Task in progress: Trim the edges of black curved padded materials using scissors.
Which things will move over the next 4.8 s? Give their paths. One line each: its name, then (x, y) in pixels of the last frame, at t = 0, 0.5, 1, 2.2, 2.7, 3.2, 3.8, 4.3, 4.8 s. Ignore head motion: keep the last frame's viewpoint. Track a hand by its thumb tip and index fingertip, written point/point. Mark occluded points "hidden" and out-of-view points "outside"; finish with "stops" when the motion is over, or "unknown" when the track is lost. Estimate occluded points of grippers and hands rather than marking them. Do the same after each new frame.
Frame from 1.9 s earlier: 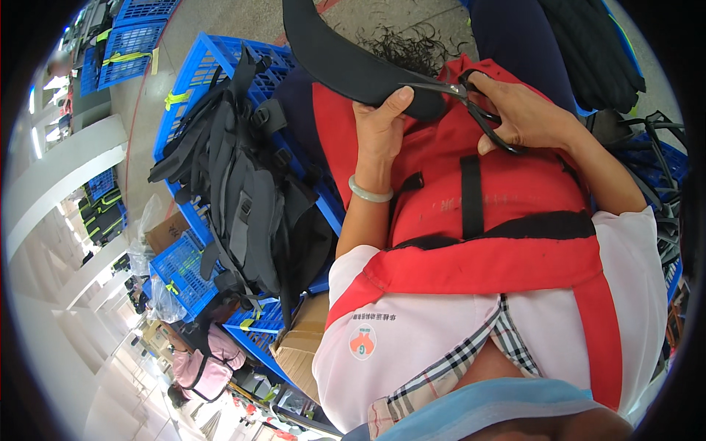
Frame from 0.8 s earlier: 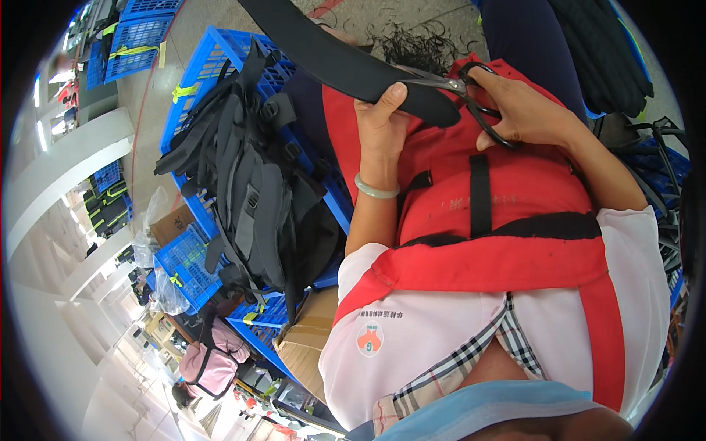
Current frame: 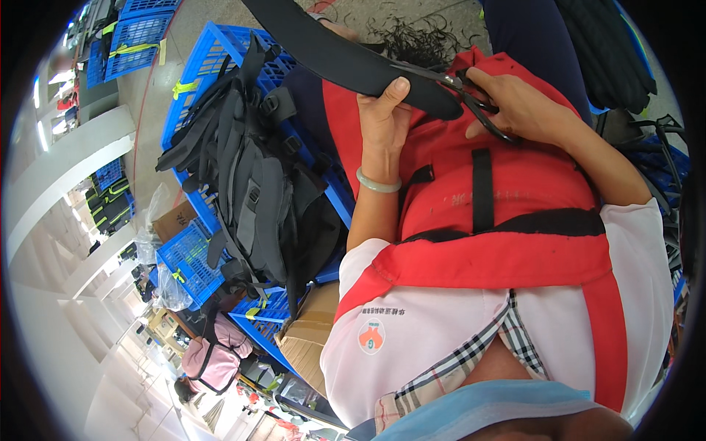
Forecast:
black-handled metal scissors: (461, 88) (459, 80) (449, 78) (445, 67) (446, 92) (478, 53) (446, 68) stops
black curved padded strap: (331, 55) (342, 55) (321, 53) (363, 52) (347, 40) (383, 74) (375, 66) (376, 66) (392, 80)
left hand: (408, 81)/(393, 66) (386, 72)/(369, 54) (399, 77)/(382, 63) (377, 60)/(376, 48) (371, 64)/(381, 67) (371, 66)/(366, 54) (396, 71)/(381, 62) (398, 73)/(386, 66) (390, 77)/(372, 42)
right hand: (474, 140)/(474, 87) (474, 111)/(471, 77) (463, 100)/(462, 75) (451, 91)/(459, 73) (468, 104)/(455, 82) (470, 76)/(467, 56) (468, 93)/(459, 66) (473, 95)/(465, 66) (473, 104)/(462, 68)

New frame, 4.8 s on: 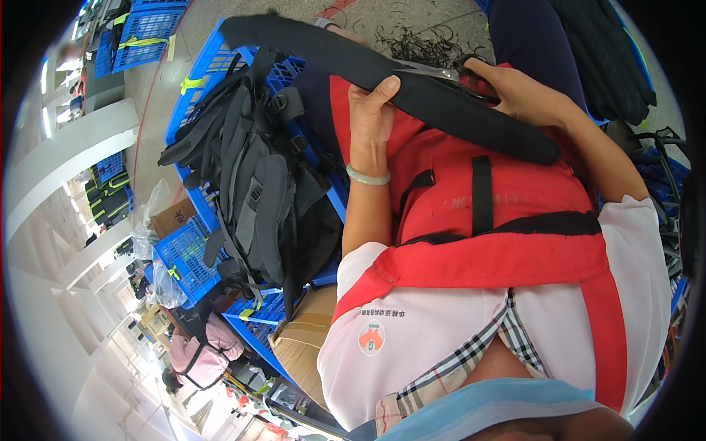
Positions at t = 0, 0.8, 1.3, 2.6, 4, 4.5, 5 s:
black-handled metal scissors: (456, 76) (448, 77) (446, 74) (446, 80) (379, 71) (382, 53) (420, 45)
black curved padded strap: (399, 84) (390, 77) (394, 76) (408, 74) (349, 93) (368, 75) (366, 62)
left hand: (398, 81)/(382, 47) (407, 78)/(390, 68) (414, 81)/(399, 69) (331, 35)/(337, 25) (327, 89)/(319, 73) (342, 57)/(335, 40) (340, 41)/(334, 26)
right hand: (477, 111)/(467, 76) (475, 94)/(468, 89) (466, 91)/(461, 74) (460, 102)/(463, 83) (385, 112)/(394, 68) (384, 81)/(397, 58) (422, 104)/(428, 58)

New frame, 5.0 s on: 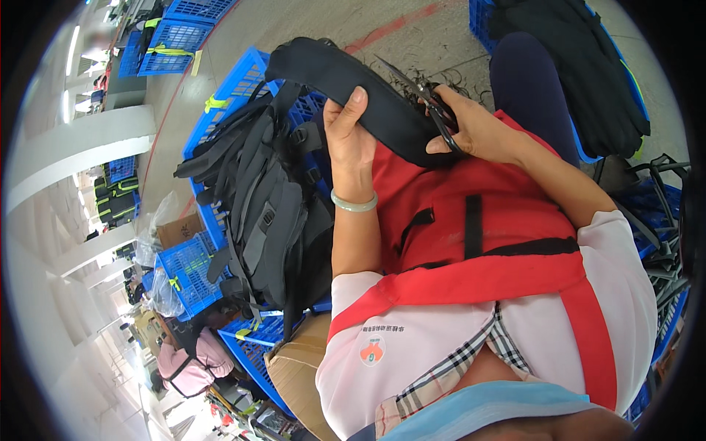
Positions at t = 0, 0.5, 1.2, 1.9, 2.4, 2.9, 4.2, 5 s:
black-handled metal scissors: (427, 96) (416, 105) (417, 102) (430, 79) (610, 50) (585, 85) (453, 90) (385, 105)
black curved padded strap: (381, 108) (382, 117) (384, 114) (386, 106) outside (578, 44) hidden hidden
left hand: (360, 89)/(356, 75) (368, 101)/(362, 86) (371, 98)/(364, 83) (344, 80)/(338, 63) (435, 83)/(434, 68) (450, 114)/(453, 107) (306, 210)/(290, 201) (340, 181)/(341, 175)
right hand: (425, 149)/(433, 107) (417, 153)/(425, 106) (406, 132)/(419, 109) (415, 112)/(421, 108) (605, 31)/(594, 27) (574, 79)/(573, 81) (457, 98)/(459, 92) (400, 146)/(389, 121)

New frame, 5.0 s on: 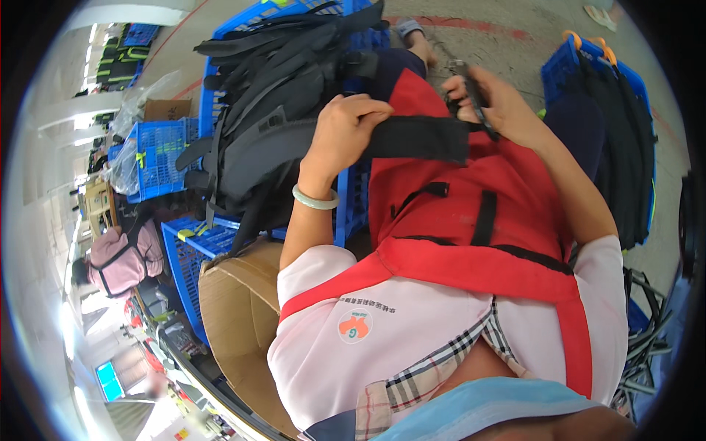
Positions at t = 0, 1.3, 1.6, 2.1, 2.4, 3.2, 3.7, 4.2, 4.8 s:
black-handled metal scissors: (463, 75) (485, 96) (489, 110) (467, 101) (465, 95) (469, 85) (468, 88) (475, 81) (478, 77)
black curved padded strap: (381, 137) (384, 57) (382, 65) (396, 59) (402, 52) (399, 46) (402, 47) (402, 37) (407, 34)
left hand: (380, 115)/(384, 111) (438, 105)/(434, 90) (377, 53)/(378, 46) (401, 63)/(396, 49) (422, 66)/(420, 54) (428, 63)/(419, 43) (425, 61)/(417, 45) (428, 54)/(411, 33) (434, 56)/(420, 36)
right hand: (457, 115)/(457, 91) (464, 125)/(476, 114) (476, 143)/(487, 130) (462, 144)/(474, 107) (456, 134)/(473, 93) (456, 119)/(481, 89) (460, 121)/(480, 102) (462, 109)/(481, 80) (464, 120)/(487, 78)

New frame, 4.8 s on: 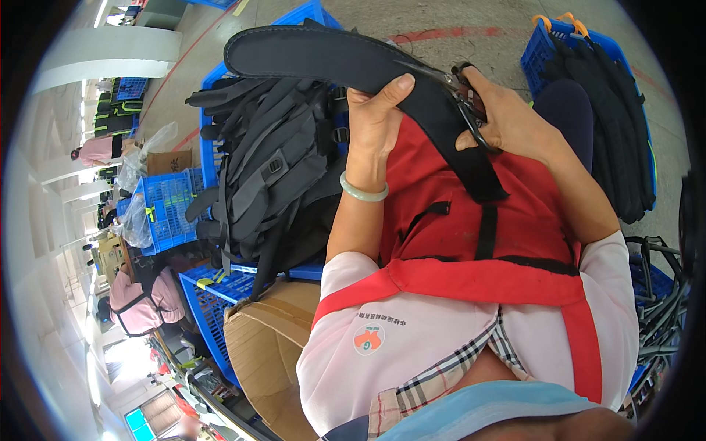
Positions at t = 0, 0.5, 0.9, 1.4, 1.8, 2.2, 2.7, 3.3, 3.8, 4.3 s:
black-handled metal scissors: (458, 90) (461, 87) (462, 88) (464, 89) (466, 88) (486, 55) (514, 55) (524, 97) (551, 111) (565, 122)
black curved padded strap: (381, 64) (384, 62) (387, 61) (388, 60) (391, 55) (377, 36) (486, 88) (465, 114) (492, 136) (499, 147)
left hand: (410, 80)/(394, 63) (415, 78)/(399, 60) (415, 77)/(400, 58) (418, 76)/(406, 58) (418, 73)/(407, 56) (414, 46)/(397, 30) (497, 135)/(495, 122) (462, 89)/(464, 80) (502, 122)/(505, 105) (512, 137)/(519, 120)
right hand: (452, 137)/(467, 88) (456, 124)/(471, 91) (457, 131)/(471, 94) (457, 121)/(471, 93) (458, 119)/(474, 97) (471, 71)/(475, 78) (491, 66)/(500, 64) (514, 122)/(527, 94) (562, 156)/(568, 110) (583, 168)/(574, 120)

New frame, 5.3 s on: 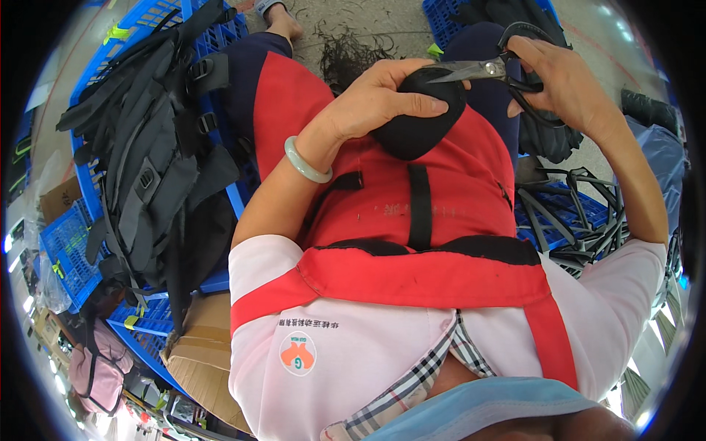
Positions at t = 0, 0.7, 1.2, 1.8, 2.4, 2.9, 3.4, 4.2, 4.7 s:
black-handled metal scissors: (503, 69) (501, 72) (503, 66) (509, 92) (506, 97) (522, 101) (524, 93) (520, 60) (578, 31)
black curved padded strap: (419, 121) (423, 123) (426, 130) (422, 124) (426, 127) (443, 137) (453, 140) (443, 133) (439, 15)
left hand: (444, 108)/(461, 89) (450, 115)/(468, 94) (450, 121)/(469, 100) (440, 116)/(449, 95) (441, 116)/(447, 105) (462, 132)/(470, 115) (470, 141)/(473, 126) (468, 134)/(468, 105) (439, 104)/(441, 106)
right hand: (517, 104)/(513, 52) (511, 98)/(514, 50) (523, 89)/(519, 43) (516, 145)/(512, 81) (512, 148)/(524, 109) (537, 127)/(546, 99) (562, 110)/(545, 67) (540, 103)/(547, 81) (533, 30)/(531, 19)

